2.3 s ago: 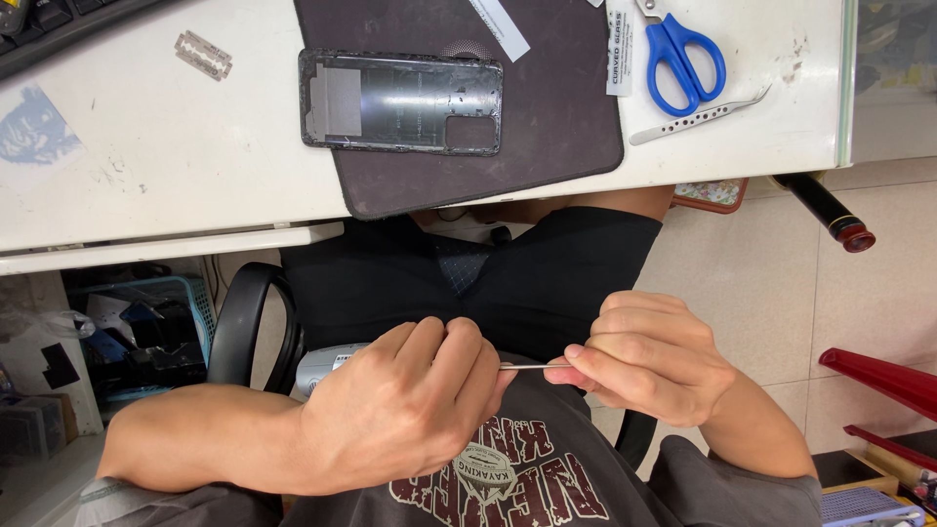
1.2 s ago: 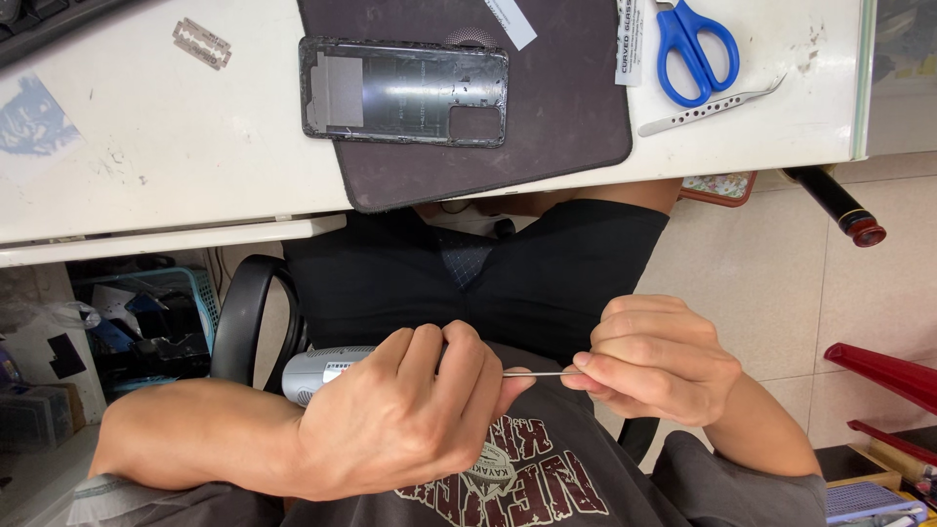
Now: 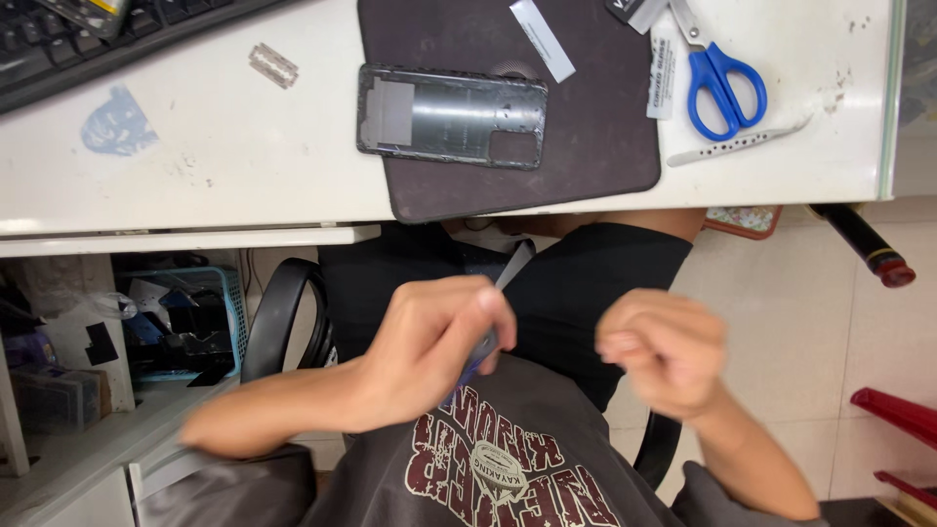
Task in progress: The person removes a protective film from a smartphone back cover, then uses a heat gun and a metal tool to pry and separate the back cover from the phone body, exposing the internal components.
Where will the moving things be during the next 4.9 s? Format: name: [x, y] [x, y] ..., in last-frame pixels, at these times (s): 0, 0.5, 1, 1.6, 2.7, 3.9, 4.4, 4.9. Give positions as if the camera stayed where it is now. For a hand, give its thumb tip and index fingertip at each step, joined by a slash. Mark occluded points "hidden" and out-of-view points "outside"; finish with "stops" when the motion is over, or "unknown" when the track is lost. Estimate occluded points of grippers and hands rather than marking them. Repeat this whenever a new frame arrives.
gray electric glue remover tool with metal rod: [480, 348] [524, 316] [525, 324] [538, 327] [556, 313] [548, 325] [545, 329] [702, 173]
black smartphone back cover: [452, 117] [452, 117] [452, 117] [452, 117] [452, 117] [452, 117] [452, 117] [426, 92]
left hand: [499, 303]/[506, 341] [499, 262]/[556, 231] [493, 263]/[573, 236] [514, 281]/[545, 245] [504, 251]/[529, 228] [522, 273]/[531, 252] [526, 283]/[530, 266] [504, 159]/[505, 59]
right hand: [603, 334]/[612, 340] [527, 363]/[537, 308] [503, 379]/[521, 321] [506, 358]/[545, 308] [557, 321]/[534, 307] [546, 341]/[530, 328] [540, 348]/[530, 334] [692, 209]/[717, 147]

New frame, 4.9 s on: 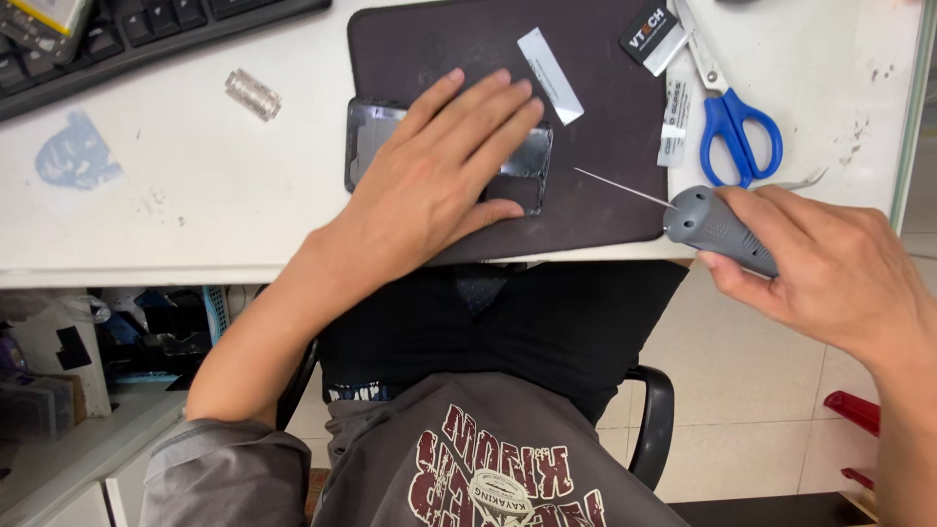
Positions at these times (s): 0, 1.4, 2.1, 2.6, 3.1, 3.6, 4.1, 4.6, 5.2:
gray electric glue remover tool with metal rod: [717, 228] [706, 214] [701, 209] [705, 207] [708, 207] [707, 203] [741, 245] [679, 291] [666, 263]
black smartphone back cover: [448, 155] [446, 153] [444, 154] [446, 154] [446, 156] [447, 151] [440, 150] [434, 152] [438, 173]
left hand: [521, 211]/[531, 112] [523, 221]/[529, 133] [522, 222]/[530, 135] [522, 223]/[530, 136] [522, 223]/[530, 136] [523, 215]/[537, 131] [519, 211]/[532, 132] [512, 211]/[522, 132] [495, 246]/[505, 169]
right hand: [705, 264]/[736, 204] [706, 253]/[714, 183] [695, 246]/[708, 179] [696, 244]/[715, 180] [705, 239]/[719, 177] [704, 237]/[711, 165] [766, 262]/[704, 218] [712, 315]/[643, 250] [649, 280]/[659, 209]

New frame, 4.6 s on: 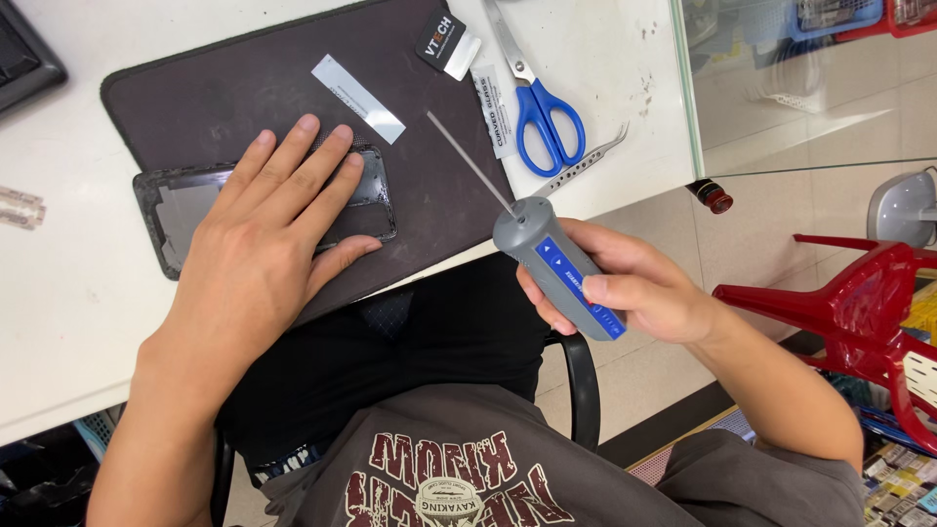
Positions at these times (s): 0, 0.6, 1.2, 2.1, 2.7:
gray electric glue remover tool with metal rod: [556, 269] [537, 246] [492, 269] [487, 262] [484, 257]
black smartphone back cover: [263, 211] [278, 232] [317, 265] stops
left hand: [376, 242]/[354, 160] [371, 283]/[349, 204] [388, 274]/[345, 198] stops
right hand: [588, 285]/[516, 237] [527, 267]/[515, 195] [485, 288]/[490, 219] [478, 284]/[487, 213] [473, 277]/[483, 206]

